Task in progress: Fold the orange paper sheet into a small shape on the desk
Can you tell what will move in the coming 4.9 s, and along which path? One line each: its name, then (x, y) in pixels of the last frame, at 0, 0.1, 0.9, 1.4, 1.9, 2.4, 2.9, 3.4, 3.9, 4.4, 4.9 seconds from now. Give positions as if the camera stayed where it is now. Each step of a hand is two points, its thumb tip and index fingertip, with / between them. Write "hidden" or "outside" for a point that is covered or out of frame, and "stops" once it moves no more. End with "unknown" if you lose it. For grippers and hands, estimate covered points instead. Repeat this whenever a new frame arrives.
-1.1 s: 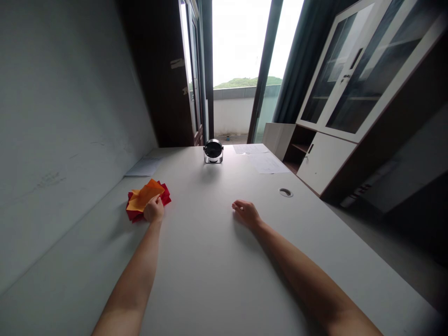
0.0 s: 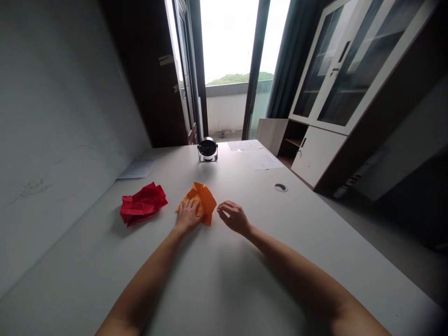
orange paper sheet: (199, 203) (200, 204) (214, 215) (214, 209) stops
left hand: (205, 214)/(200, 203) (207, 216)/(200, 202) (210, 217)/(208, 204) (206, 210)/(202, 200) (202, 211)/(204, 202) (197, 201)/(198, 204) (203, 205)/(201, 199) (215, 218)/(217, 208) (212, 215)/(215, 209) (210, 216)/(211, 205) (213, 218)/(213, 208)
right hand: (220, 211)/(217, 214) (215, 215)/(209, 216) (219, 214)/(215, 206) (221, 219)/(220, 202) (227, 210)/(225, 207) (231, 201)/(232, 204) (232, 200)/(234, 203) (233, 201)/(232, 203) (225, 208)/(217, 200) (220, 217)/(218, 205) (221, 213)/(220, 203)

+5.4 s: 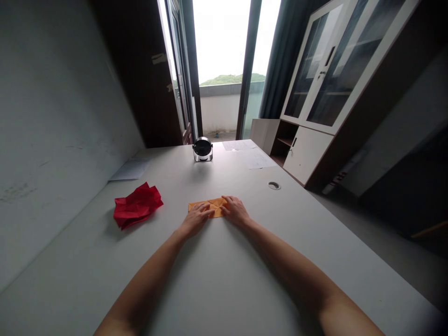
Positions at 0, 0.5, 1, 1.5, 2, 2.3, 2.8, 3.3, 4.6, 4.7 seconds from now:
left hand: (208, 216)/(215, 211) (205, 215)/(209, 203) (204, 213)/(211, 210) (208, 215)/(211, 214) (204, 211)/(206, 199) (202, 206)/(198, 193) (196, 201)/(194, 193) (199, 204)/(201, 197) (208, 209)/(211, 207) (209, 211)/(213, 209)
right hand: (222, 207)/(221, 197) (223, 207)/(217, 198) (220, 211)/(217, 213) (219, 209)/(217, 205) (221, 208)/(217, 205) (222, 206)/(218, 205) (223, 203)/(218, 204) (220, 207)/(216, 207) (222, 205)/(219, 197) (221, 206)/(218, 197)

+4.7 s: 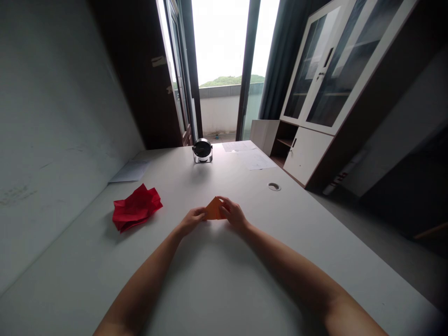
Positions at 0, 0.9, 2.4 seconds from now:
left hand: (209, 213)/(212, 211) (212, 217)/(211, 220) (207, 218)/(213, 212)
right hand: (221, 207)/(218, 199) (217, 212)/(218, 215) (223, 213)/(215, 205)

